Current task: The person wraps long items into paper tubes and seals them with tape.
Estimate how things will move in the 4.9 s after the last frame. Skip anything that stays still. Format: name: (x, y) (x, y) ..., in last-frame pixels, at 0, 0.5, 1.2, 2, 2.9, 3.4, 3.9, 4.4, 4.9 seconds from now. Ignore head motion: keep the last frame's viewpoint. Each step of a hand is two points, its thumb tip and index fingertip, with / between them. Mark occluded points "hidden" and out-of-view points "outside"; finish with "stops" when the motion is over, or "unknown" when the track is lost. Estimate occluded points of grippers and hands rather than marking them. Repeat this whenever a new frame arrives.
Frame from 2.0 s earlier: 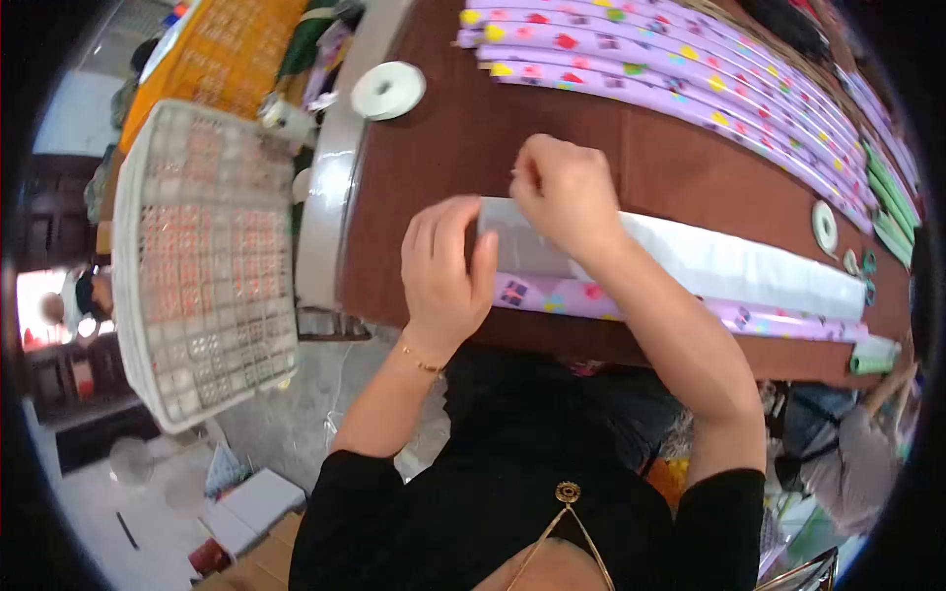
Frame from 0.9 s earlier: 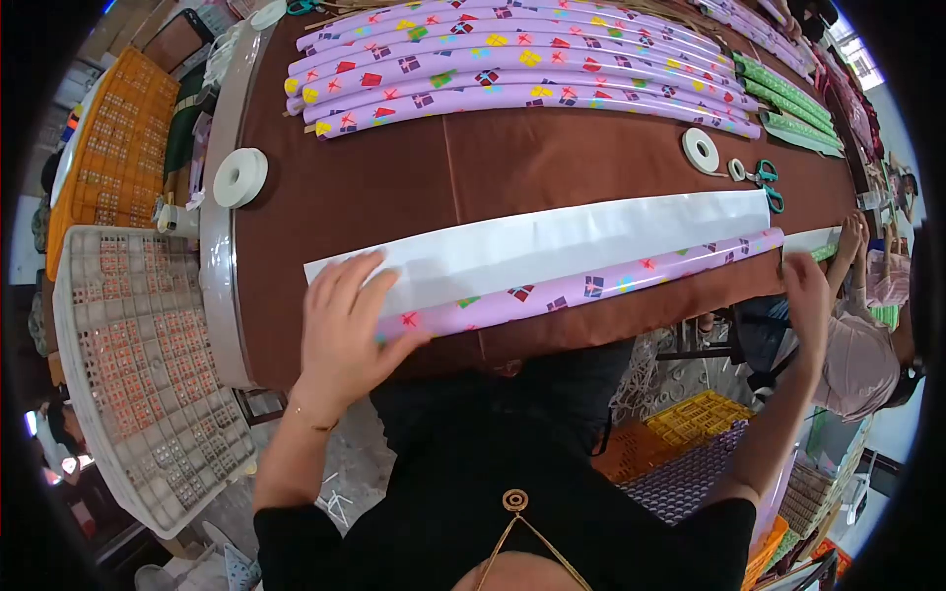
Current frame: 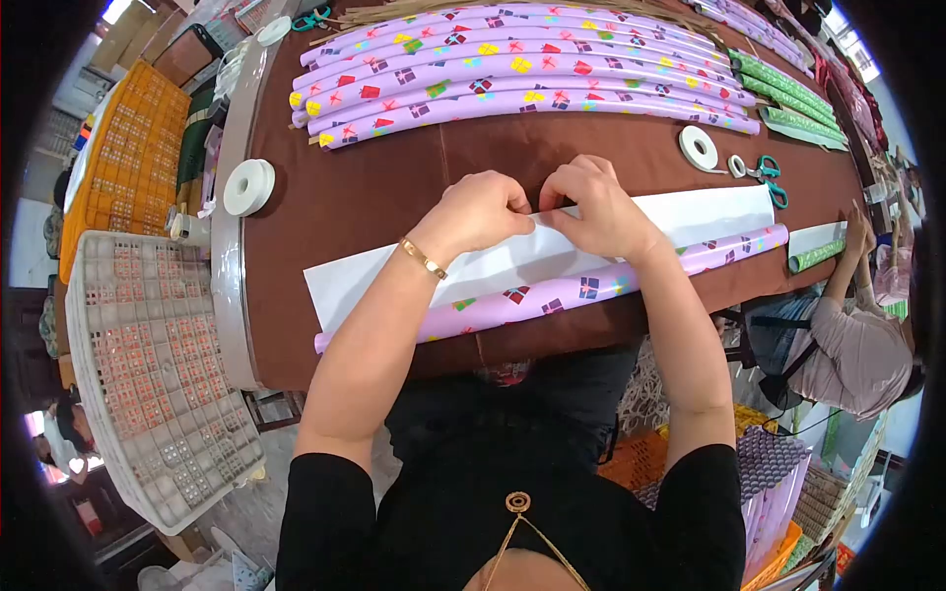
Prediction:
purple patterned wrapping paper roll: (559, 275) (556, 274) (547, 282) (551, 276) (591, 272) (587, 272) (584, 273) (571, 282) (569, 287)
white tape backing strip: hidden hidden (508, 222) (587, 188) hidden hidden hidden hidden hidden
left hand: (523, 229)/(513, 217) (525, 225)/(516, 219) (499, 229)/(516, 182) (492, 226)/(510, 168) (530, 217)/(535, 170) (527, 219)/(531, 166) (521, 201)/(508, 139) (511, 335)/(535, 295) (580, 221)/(585, 182)
right hand: (553, 216)/(552, 211) (556, 218)/(559, 213) (528, 223)/(524, 216) (607, 163)/(613, 160) (629, 188)/(623, 178) (615, 197)/(616, 194) (616, 200)/(616, 192) (658, 153)/(656, 144) (610, 210)/(612, 206)

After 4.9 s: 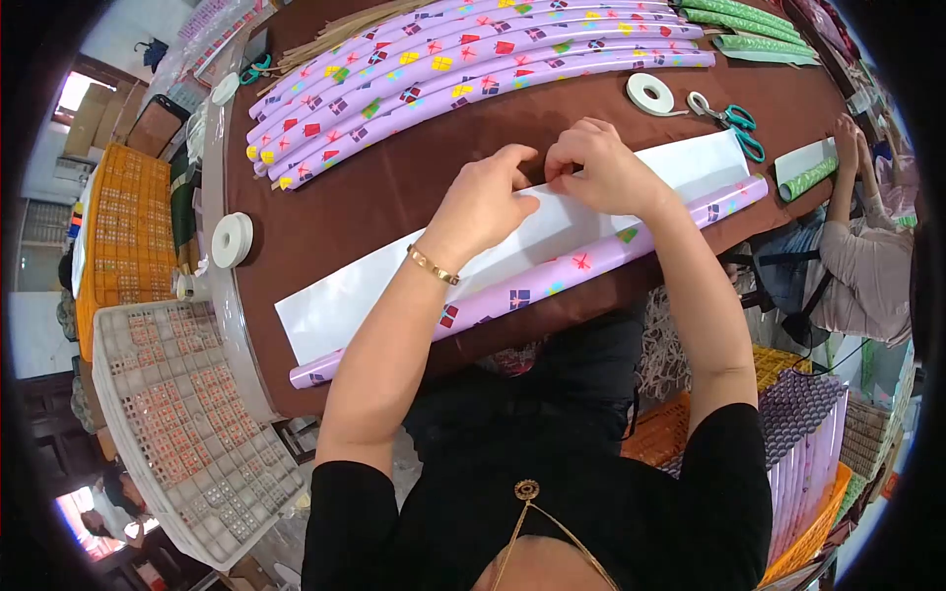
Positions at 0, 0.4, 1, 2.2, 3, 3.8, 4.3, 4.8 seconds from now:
purple patterned wrapping paper roll: (535, 269) (537, 270) (532, 271) (596, 231) (570, 250) (571, 252) (584, 235) (613, 230)
white tape backing strip: hidden hidden hidden hidden hidden (587, 177) (807, 142) hidden
left hand: (529, 201)/(528, 160) (525, 199)/(527, 150) (526, 203)/(526, 142) (603, 267)/(614, 226) (577, 187)/(584, 157) (580, 187)/(587, 146) (605, 178)/(593, 142) (670, 160)/(666, 129)
right hand: (561, 181)/(560, 177) (557, 188)/(553, 182) (553, 190)/(552, 186) (783, 177)/(787, 158) (621, 177)/(607, 162) (610, 182)/(609, 172) (829, 150)/(821, 148) (737, 150)/(736, 137)

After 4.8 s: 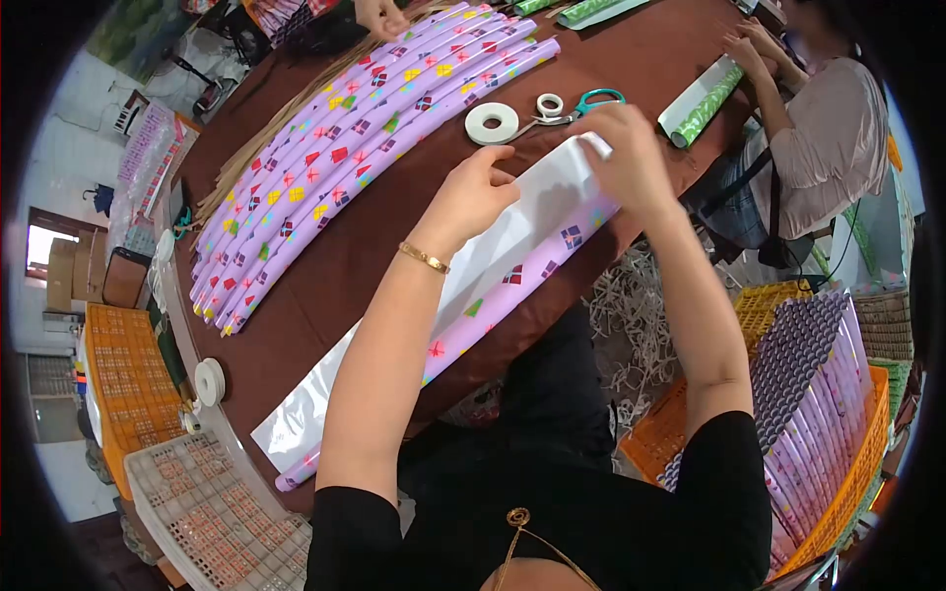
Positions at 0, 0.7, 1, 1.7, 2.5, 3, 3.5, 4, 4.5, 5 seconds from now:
purple patterned wrapping paper roll: (480, 288) (483, 287) (482, 287) (491, 275) (450, 314) (461, 311) (465, 300) stops
left hand: (515, 191)/(508, 157) (514, 191)/(521, 154) (515, 189)/(518, 156) (514, 180)/(505, 153) (501, 210)/(491, 172) (523, 193)/(515, 159) (534, 173)/(534, 143) (543, 165)/(538, 139) (540, 165)/(537, 142) (547, 165)/(555, 135)
right hand: (586, 140)/(577, 128) (542, 182)/(537, 176) (544, 174)/(538, 169) (774, 98)/(772, 84) (564, 186)/(578, 181) (559, 178)/(560, 173) (563, 173)/(562, 160) (567, 168)/(561, 159) (567, 170)/(560, 159) (562, 171)/(567, 168)

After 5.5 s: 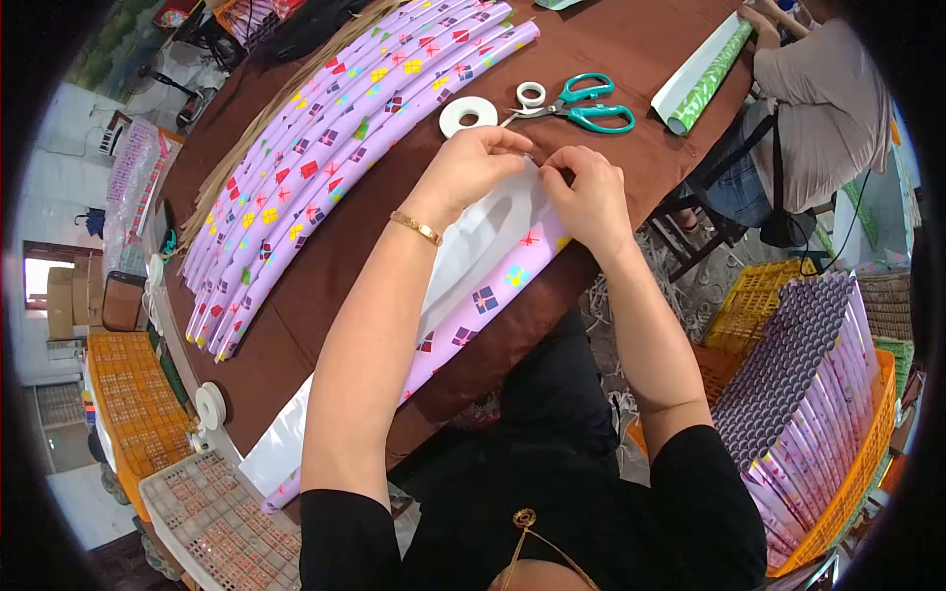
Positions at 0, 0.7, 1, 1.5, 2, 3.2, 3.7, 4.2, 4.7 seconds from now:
left hand: (529, 158)/(529, 149) (540, 154)/(533, 165) (541, 150)/(531, 164) (542, 144)/(533, 162) (536, 159)/(527, 165) (520, 166)/(521, 142) (520, 168)/(520, 142) (524, 168)/(524, 145) (517, 147)/(520, 161)
right hand: (547, 170)/(554, 167) (546, 171)/(553, 167) (548, 170)/(553, 168) (547, 171)/(552, 168) (546, 171)/(554, 169) (539, 150)/(543, 151) stops

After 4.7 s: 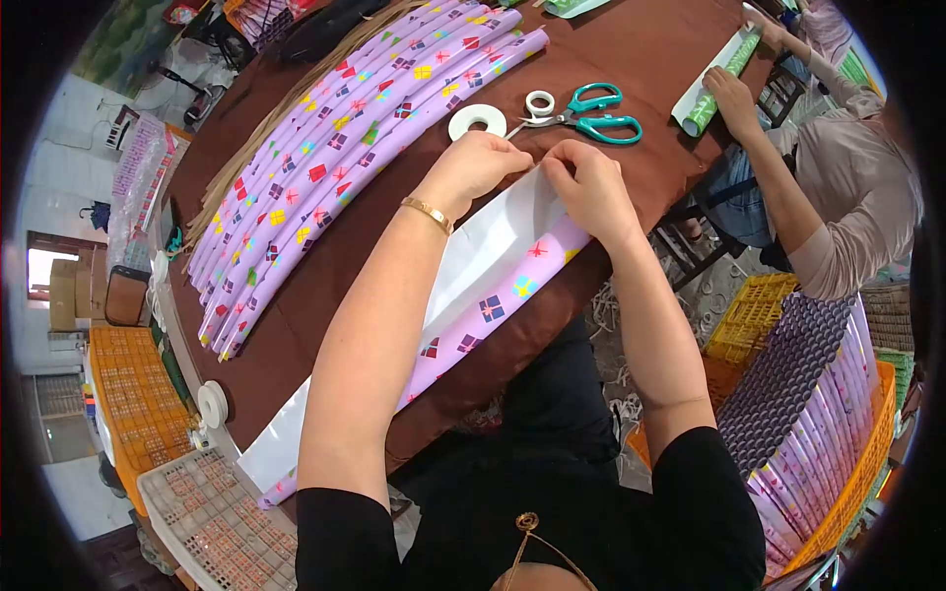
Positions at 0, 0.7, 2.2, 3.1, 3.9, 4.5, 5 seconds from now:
purple patterned wrapping paper roll: (451, 322) (450, 324) (448, 323) (440, 326) (414, 350) (380, 373) (396, 363)
left hand: (526, 156)/(529, 169) (533, 168)/(527, 174) (532, 165)/(530, 171) (526, 157)/(527, 174) (447, 240)/(443, 219) (360, 438)/(326, 422) (412, 419)/(374, 402)
right hand: (549, 162)/(552, 160) (550, 160)/(549, 160) (548, 153)/(553, 150) (548, 162)/(552, 167) (558, 157)/(564, 165) (586, 99)/(586, 103) (538, 98)/(533, 86)

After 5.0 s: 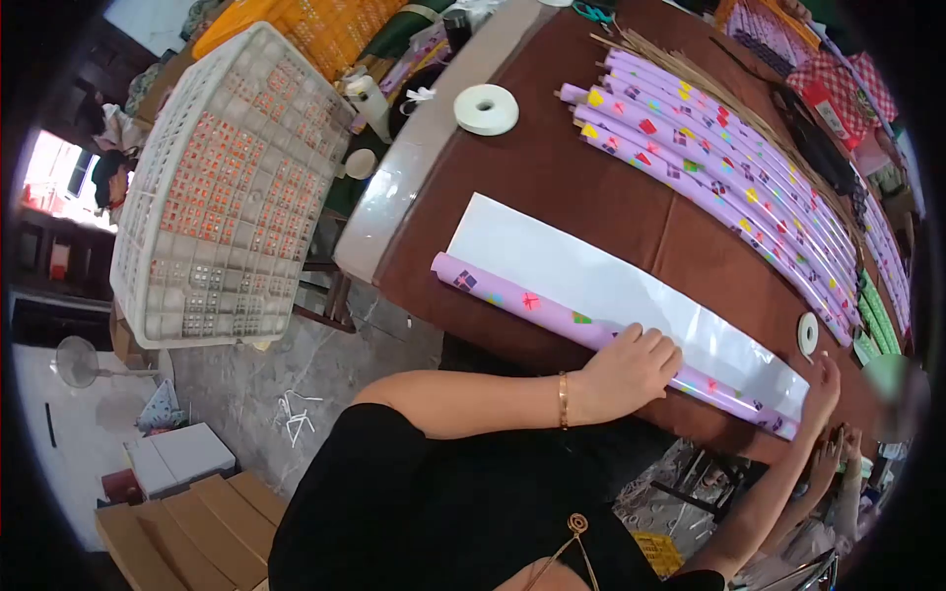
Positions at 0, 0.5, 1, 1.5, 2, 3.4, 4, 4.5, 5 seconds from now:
purple patterned wrapping paper roll: (621, 322) (656, 349) (687, 361) (687, 362) (641, 342) (649, 348) (645, 353) (661, 339) (662, 340)
left hand: (656, 394)/(668, 359) (479, 210)/(470, 177) (458, 190)/(449, 191) (464, 191)/(456, 199) (485, 205)/(473, 203) (542, 268)/(539, 238) (559, 303)/(558, 288) (562, 316)/(563, 296) (564, 318)/(553, 300)
right hand: (820, 364)/(823, 356) (811, 386)/(811, 387) (819, 391)/(819, 393) (820, 390)/(815, 396) (819, 395)/(813, 403) (818, 396)/(817, 402) (821, 398)/(819, 399) (837, 217)/(839, 212) (765, 138)/(768, 136)

